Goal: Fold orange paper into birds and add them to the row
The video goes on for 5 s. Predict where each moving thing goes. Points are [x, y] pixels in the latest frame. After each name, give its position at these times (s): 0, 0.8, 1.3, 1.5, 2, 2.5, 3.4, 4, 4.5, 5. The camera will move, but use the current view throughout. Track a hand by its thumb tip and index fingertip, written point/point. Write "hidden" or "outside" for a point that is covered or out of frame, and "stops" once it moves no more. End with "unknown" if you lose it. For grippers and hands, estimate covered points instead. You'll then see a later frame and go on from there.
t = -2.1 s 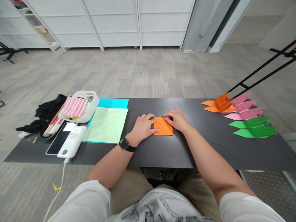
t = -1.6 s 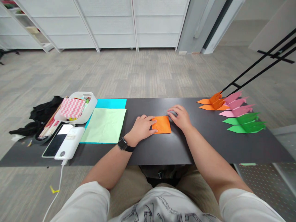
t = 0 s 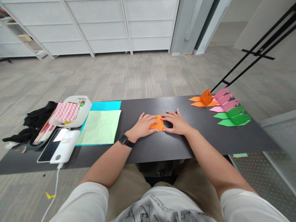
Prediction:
orange origami paper: [158, 123] [158, 123] [155, 123] [155, 118] [155, 117] [148, 112] [147, 113] [151, 115] [153, 117] [154, 117]
left hand: [157, 130]/[158, 124] [157, 130]/[160, 123] [150, 129]/[151, 115] [144, 115]/[143, 109] [151, 120]/[152, 112] [139, 111]/[137, 104] [157, 125]/[155, 119] [151, 124]/[152, 123] [151, 127]/[155, 126] [152, 124]/[154, 126]
right hand: [164, 129]/[160, 120] [163, 124]/[161, 115] [162, 125]/[161, 117] [163, 121]/[162, 115] [161, 122]/[161, 114] [166, 108]/[166, 102] [161, 118]/[157, 120] [164, 119]/[161, 121] [166, 118]/[164, 118] [165, 117]/[162, 116]

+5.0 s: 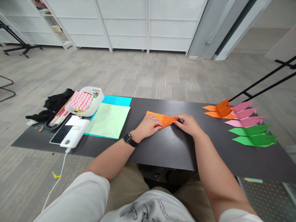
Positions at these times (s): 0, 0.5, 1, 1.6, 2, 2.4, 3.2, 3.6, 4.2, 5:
left hand: [160, 127]/[162, 129] [161, 130]/[164, 127] [160, 126]/[163, 124] [162, 129]/[164, 123] [163, 127]/[165, 127] [165, 128]/[164, 127] [164, 129]/[167, 125] [163, 127]/[165, 121] stops
right hand: [175, 122]/[171, 120] [175, 121]/[172, 118] [174, 121]/[171, 115] [174, 120]/[170, 116] [174, 120]/[171, 116] [174, 119]/[170, 116] [173, 119]/[170, 115] [178, 115]/[178, 110] [170, 119]/[173, 109] [169, 119]/[179, 108]

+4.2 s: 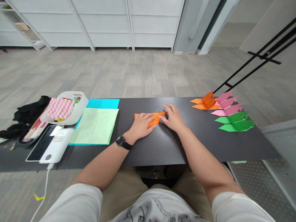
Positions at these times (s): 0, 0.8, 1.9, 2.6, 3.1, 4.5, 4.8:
orange origami paper: [154, 118] [154, 118] [154, 118] [153, 117] [145, 113] [154, 120] [155, 121]
left hand: [155, 126]/[156, 120] [155, 126]/[156, 119] [155, 127]/[156, 119] [155, 127]/[154, 119] [149, 120]/[151, 119] [143, 116]/[145, 113] [146, 119]/[151, 119]
right hand: [160, 117]/[162, 106] [160, 117]/[168, 105] [160, 116]/[165, 106] [170, 116]/[162, 110] [162, 118]/[159, 117] [163, 116]/[162, 108] [163, 115]/[161, 110]

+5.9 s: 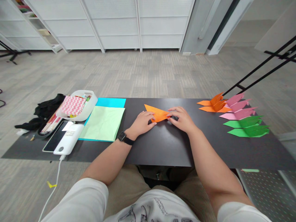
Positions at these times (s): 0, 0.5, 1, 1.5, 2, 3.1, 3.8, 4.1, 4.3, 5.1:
left hand: [155, 123]/[155, 122] [157, 127]/[158, 126] [160, 129]/[158, 125] [158, 128]/[157, 123] [158, 128]/[161, 124] [160, 127]/[162, 123] [159, 126]/[161, 119] stops
right hand: [169, 118]/[167, 118] [170, 118]/[170, 119] [170, 117]/[169, 118] [168, 116]/[167, 116] [168, 116]/[166, 116] [168, 116]/[167, 112] [163, 119]/[165, 108] [159, 124]/[163, 109] [159, 124]/[165, 109] [169, 116]/[175, 105]

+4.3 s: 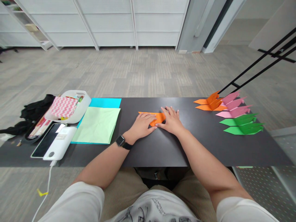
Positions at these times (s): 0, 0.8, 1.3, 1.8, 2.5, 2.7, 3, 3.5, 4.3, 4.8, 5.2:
orange origami paper: [157, 118] [157, 118] [157, 118] [158, 118] [157, 117] [157, 112] [156, 108] [159, 113] [158, 118] stops
left hand: [156, 127]/[157, 119] [156, 127]/[158, 119] [156, 127]/[158, 120] [156, 128]/[158, 120] [153, 126]/[159, 123] [151, 118]/[150, 105] [153, 117]/[149, 109] [149, 114]/[149, 114] [148, 116]/[151, 117] [148, 117]/[151, 118] [151, 117]/[154, 118]
right hand: [156, 124]/[161, 108] [166, 116]/[172, 104] [174, 110]/[179, 103] [172, 112]/[177, 104] [165, 116]/[165, 115] [167, 113]/[167, 113] [168, 111]/[169, 111] [170, 111]/[170, 107] [167, 117]/[164, 115] [167, 118]/[162, 116] [166, 118]/[162, 116]

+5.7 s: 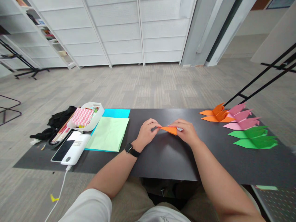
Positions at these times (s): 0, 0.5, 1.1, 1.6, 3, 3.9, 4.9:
orange origami paper: [170, 130] [166, 129] [166, 129] [170, 131] [165, 128] [164, 122] [163, 119]
left hand: [159, 128]/[161, 127] [156, 120]/[158, 121] [158, 122]/[160, 122] [161, 126]/[162, 124] [155, 122]/[157, 122] [153, 120]/[158, 119] [152, 119]/[153, 117]
right hand: [172, 128]/[168, 128] [171, 126]/[165, 125] [172, 126]/[167, 124] [172, 127]/[169, 125] [171, 126]/[170, 119] [165, 133]/[165, 126] [176, 127]/[177, 116]

